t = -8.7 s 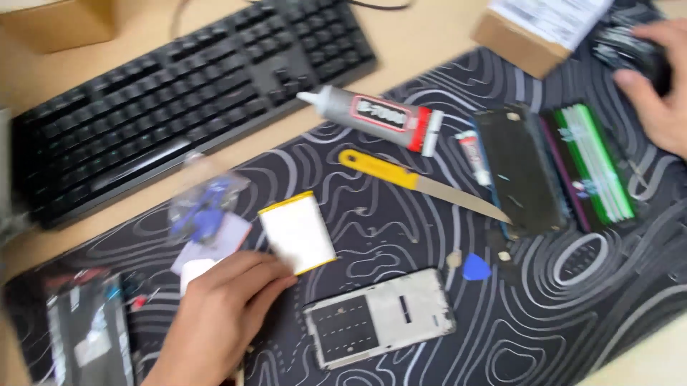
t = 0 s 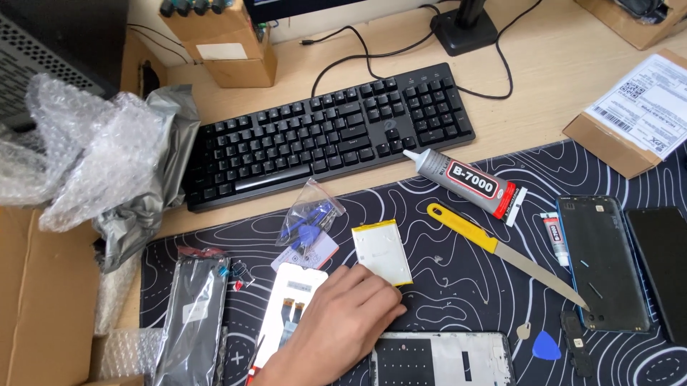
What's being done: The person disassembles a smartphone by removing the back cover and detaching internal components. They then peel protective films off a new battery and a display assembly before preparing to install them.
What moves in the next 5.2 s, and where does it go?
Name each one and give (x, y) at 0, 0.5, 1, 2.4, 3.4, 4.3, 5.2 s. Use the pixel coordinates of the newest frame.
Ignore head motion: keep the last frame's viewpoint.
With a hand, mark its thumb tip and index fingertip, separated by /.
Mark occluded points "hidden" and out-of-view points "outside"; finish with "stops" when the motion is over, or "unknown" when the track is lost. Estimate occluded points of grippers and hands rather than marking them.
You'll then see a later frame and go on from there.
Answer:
silver phone mid-frame with black pad: (442, 361) (442, 361) (442, 361) (461, 371) outside outside outside
beige-backed display assembly with blue edge: hidden hidden outside outside outside (359, 368) (359, 368)
left hand: (406, 304)/(391, 306) (415, 306)/(379, 321) (403, 288)/(384, 253) outside outside outside outside

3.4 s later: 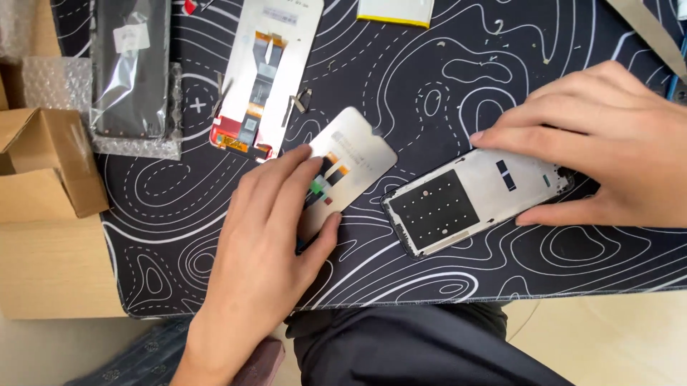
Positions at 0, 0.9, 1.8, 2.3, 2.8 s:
silver phone mid-frame with black pad: (480, 195) (514, 221) (479, 243) (482, 221) (482, 221)
beige-backed display assembly with blue edge: (335, 172) (360, 132) (360, 132) (383, 128) (386, 138)
left hand: (337, 215)/(320, 160) (461, 167)/(438, 193) (450, 251)/(441, 261) (407, 145)/(355, 85) (399, 159)/(370, 93)
right hand: (521, 224)/(481, 138) (516, 256)/(501, 163) (506, 255)/(476, 197) (526, 210)/(509, 138) (646, 143)/(648, 78)

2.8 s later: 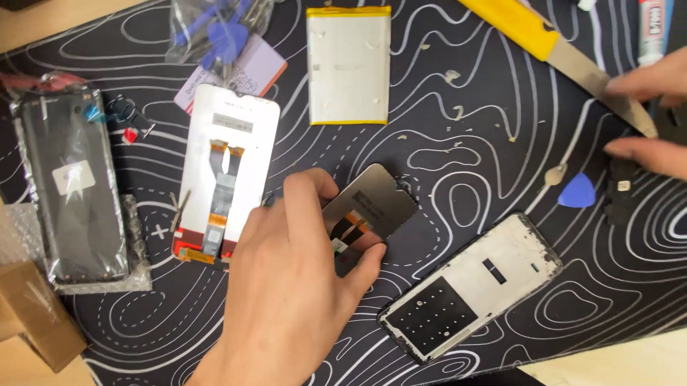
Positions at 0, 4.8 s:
beige-backed display assembly with blue edge: (356, 223) (328, 210)
left hand: (373, 248)/(330, 194) (349, 219)/(377, 214)
right hand: (616, 161)/(609, 97) outside

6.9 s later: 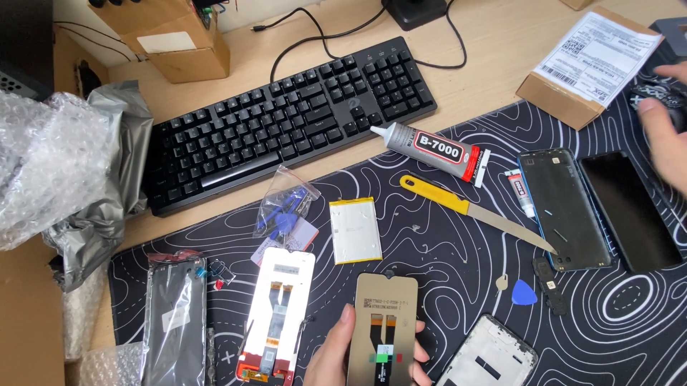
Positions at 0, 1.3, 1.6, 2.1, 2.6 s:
beige-backed display assembly with blue edge: (383, 332) (394, 326) (414, 321) (365, 325) (319, 289)
left hand: (347, 300)/(419, 320) (394, 262)/(444, 273) (397, 275)/(433, 298) (345, 274)/(360, 318) (284, 241)/(320, 267)
right hand: (635, 108)/(644, 74) (487, 208)/(477, 186) (481, 202)/(470, 180) (474, 342)/(435, 335) (450, 243)/(405, 232)

